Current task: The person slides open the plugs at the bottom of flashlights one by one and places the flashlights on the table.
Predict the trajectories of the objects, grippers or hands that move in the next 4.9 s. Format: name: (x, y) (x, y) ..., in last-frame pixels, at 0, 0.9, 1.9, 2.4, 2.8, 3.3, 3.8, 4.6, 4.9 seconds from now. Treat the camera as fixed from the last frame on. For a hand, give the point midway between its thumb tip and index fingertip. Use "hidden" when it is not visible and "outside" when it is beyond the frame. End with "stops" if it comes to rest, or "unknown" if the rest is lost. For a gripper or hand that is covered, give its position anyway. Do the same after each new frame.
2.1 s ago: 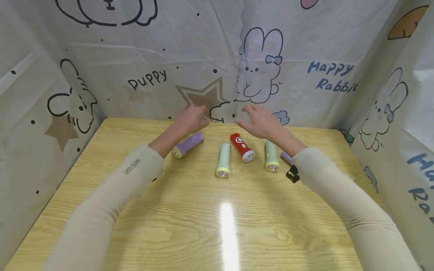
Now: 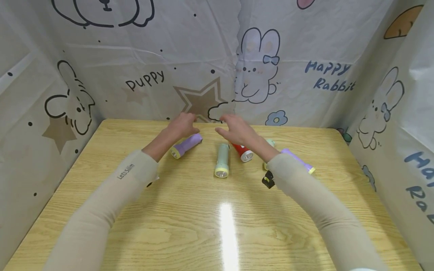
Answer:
left hand: (194, 126) (189, 129) (187, 131) (185, 132) (184, 133) (185, 134) stops
right hand: (213, 125) (205, 132) (199, 136) (198, 138) (197, 141) (198, 143) (195, 143) stops

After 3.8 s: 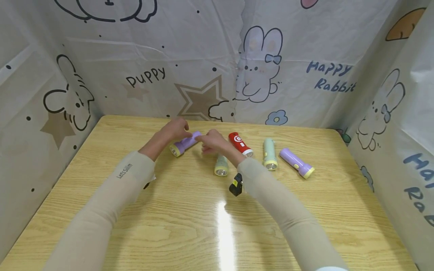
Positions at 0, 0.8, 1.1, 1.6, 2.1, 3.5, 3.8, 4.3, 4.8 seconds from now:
left hand: (186, 133) (189, 133) (189, 133) (191, 134) (192, 134) (191, 133) (193, 129) (193, 126) (193, 125)

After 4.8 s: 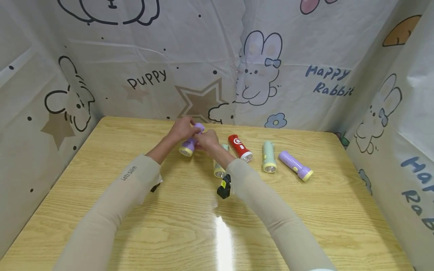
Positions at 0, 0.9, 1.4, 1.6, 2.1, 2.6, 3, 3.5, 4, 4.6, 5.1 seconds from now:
purple flashlight with yellow rim: (192, 139) (195, 140) (197, 138) (197, 137) (198, 137) (199, 136) (200, 135) (202, 133) stops
right hand: (192, 136) (190, 138) (192, 136) (192, 135) (194, 134) (196, 132) (197, 131) (198, 129) stops

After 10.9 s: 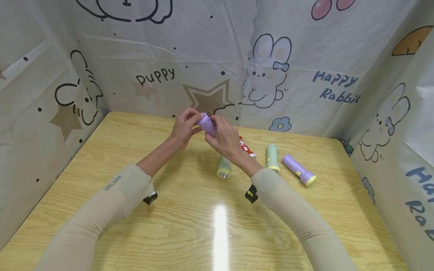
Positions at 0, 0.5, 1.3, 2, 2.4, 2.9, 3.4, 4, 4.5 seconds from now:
purple flashlight with yellow rim: (211, 129) (211, 128) (211, 128) (211, 128) (210, 128) (209, 129) (208, 130) (207, 133) (207, 137)

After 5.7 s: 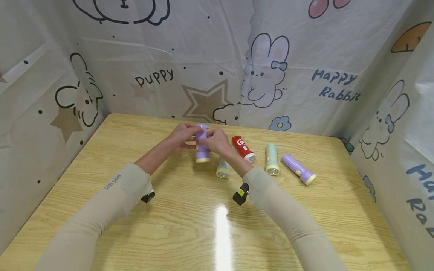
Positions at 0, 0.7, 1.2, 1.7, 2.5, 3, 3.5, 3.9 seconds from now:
purple flashlight with yellow rim: (202, 143) (199, 146) (197, 149) (196, 151) (194, 153) (192, 155) stops
left hand: (198, 131) (196, 135) (194, 137) (193, 139) (192, 142) stops
right hand: (197, 141) (195, 144) (193, 145) (191, 146) (191, 147) stops

